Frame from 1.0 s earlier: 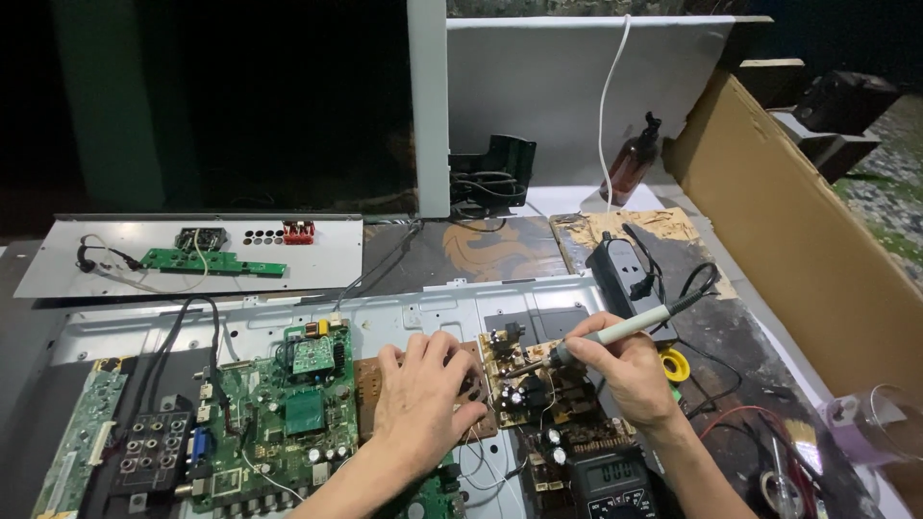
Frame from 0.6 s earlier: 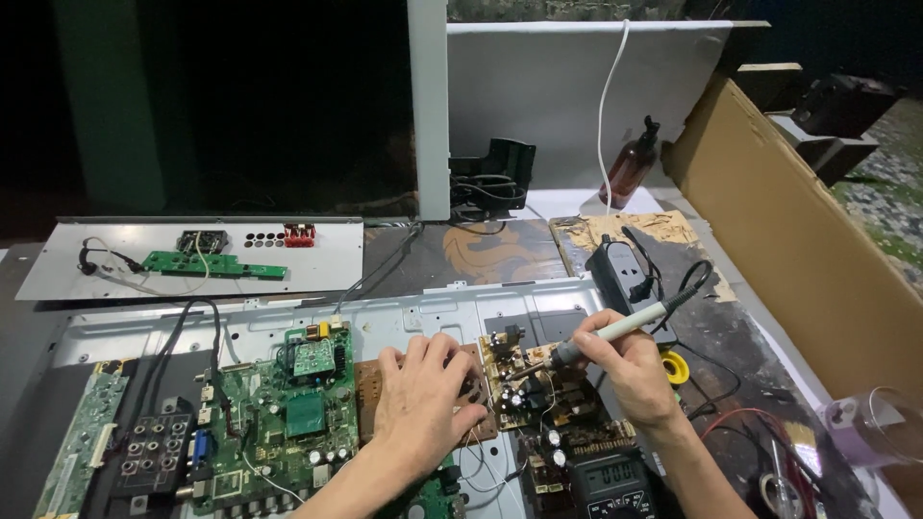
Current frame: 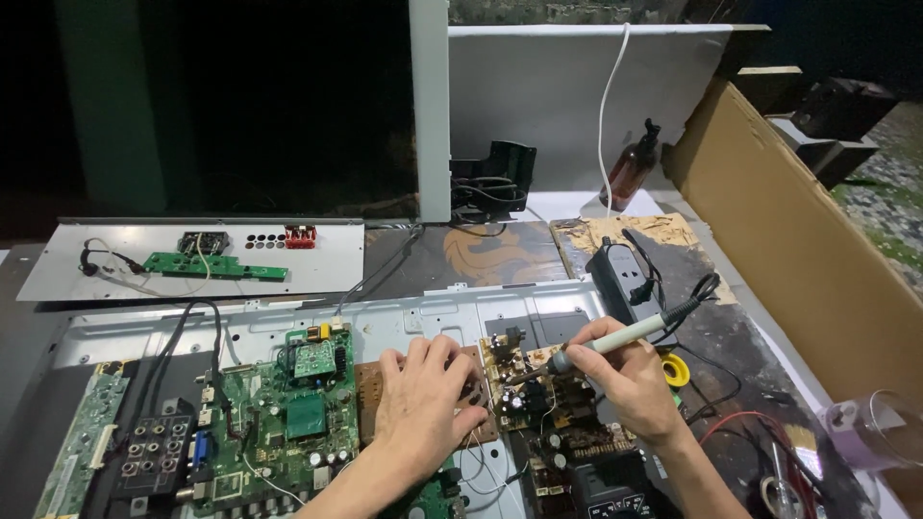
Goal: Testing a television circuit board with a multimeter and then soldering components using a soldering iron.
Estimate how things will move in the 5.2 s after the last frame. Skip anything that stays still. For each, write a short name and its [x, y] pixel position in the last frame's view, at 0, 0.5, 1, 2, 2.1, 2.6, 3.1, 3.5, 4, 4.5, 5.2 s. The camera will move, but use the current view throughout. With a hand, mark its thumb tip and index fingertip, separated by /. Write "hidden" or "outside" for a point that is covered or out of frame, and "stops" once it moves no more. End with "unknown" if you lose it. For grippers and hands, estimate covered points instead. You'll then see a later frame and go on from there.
right hand: [572, 350]/[568, 354] [574, 348]/[569, 354] [573, 349]/[569, 353] [577, 356]/[573, 357] [577, 356]/[570, 356] [573, 356]/[568, 359] [571, 357]/[570, 361] [572, 358]/[569, 360] [567, 371]/[568, 370] stops

